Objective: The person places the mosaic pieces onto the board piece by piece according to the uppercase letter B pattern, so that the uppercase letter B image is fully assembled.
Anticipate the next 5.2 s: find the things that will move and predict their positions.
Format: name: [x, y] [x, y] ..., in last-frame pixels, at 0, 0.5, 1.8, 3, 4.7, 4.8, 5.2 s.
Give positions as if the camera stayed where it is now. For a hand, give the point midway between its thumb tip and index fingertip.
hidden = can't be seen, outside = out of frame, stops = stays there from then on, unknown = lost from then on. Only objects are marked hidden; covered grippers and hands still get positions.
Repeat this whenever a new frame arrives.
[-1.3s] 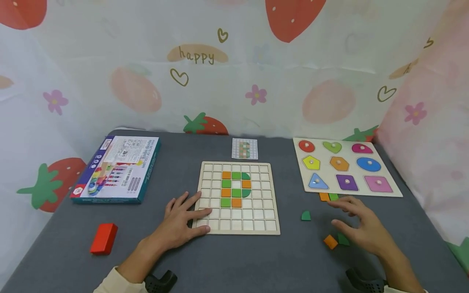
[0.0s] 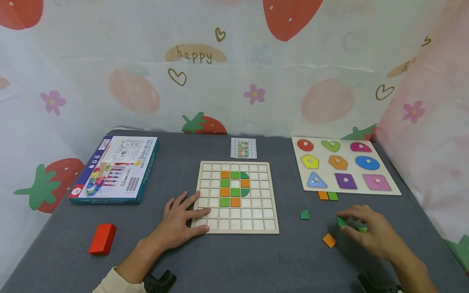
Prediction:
dark green quarter-circle tile: [341, 222] [309, 199] [246, 202] stops
orange square tile: [322, 195] [322, 195] [322, 195] [322, 195] [313, 197] [306, 196] [277, 195]
right hand: [327, 217] [299, 195] [240, 198] [307, 184] [304, 195] [298, 195] [271, 193]

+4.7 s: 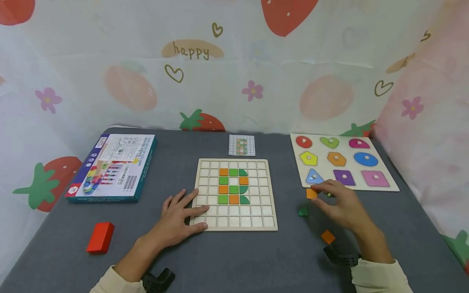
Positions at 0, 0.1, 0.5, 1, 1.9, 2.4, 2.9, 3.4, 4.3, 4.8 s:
orange square tile: [311, 194] [305, 193] [276, 193] [249, 194] [224, 208] stops
right hand: [303, 192] [297, 192] [270, 191] [245, 192] [222, 203] [222, 204] [220, 205] [247, 191] [345, 207] [349, 223]

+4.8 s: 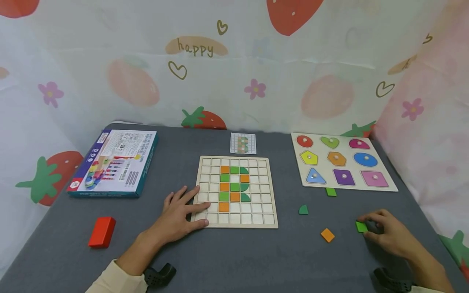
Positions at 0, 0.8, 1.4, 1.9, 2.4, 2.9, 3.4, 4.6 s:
light green square tile: [361, 227] [317, 202] [254, 204] [229, 211] [224, 216] stops
right hand: [348, 222] [308, 201] [249, 203] [226, 209] [221, 212] [221, 213] [221, 213] [288, 200]

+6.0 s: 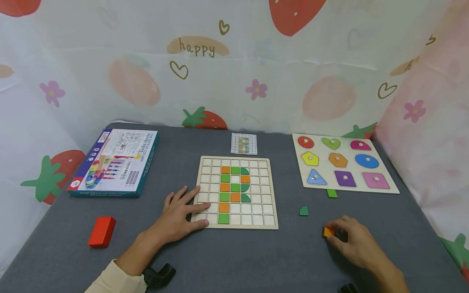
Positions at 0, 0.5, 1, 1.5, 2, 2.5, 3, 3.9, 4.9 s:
orange square tile: [328, 232] [321, 217] [282, 204] [246, 208] [237, 214] [235, 218] stops
right hand: [317, 228] [310, 214] [275, 202] [241, 205] [233, 210] [230, 213] [231, 215] [268, 192] [323, 185]

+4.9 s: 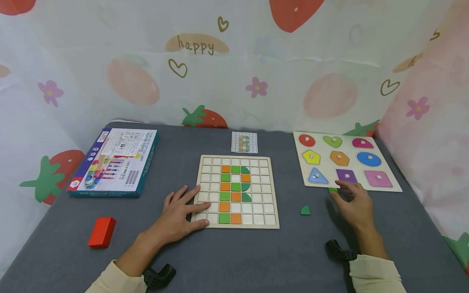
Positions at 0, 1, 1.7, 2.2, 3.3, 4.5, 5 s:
light green square tile: [333, 191] [332, 188] [291, 185] [262, 193] [247, 207] stops
right hand: [324, 184] [323, 184] [286, 184] [258, 191] [244, 201] [299, 198] [296, 204]

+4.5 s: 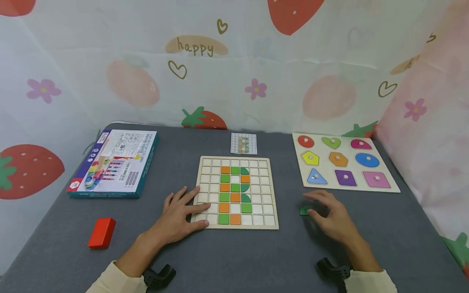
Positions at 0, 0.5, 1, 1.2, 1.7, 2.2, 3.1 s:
right hand: [298, 199] [295, 205] [293, 209] [291, 206] [288, 209] [288, 209] unknown

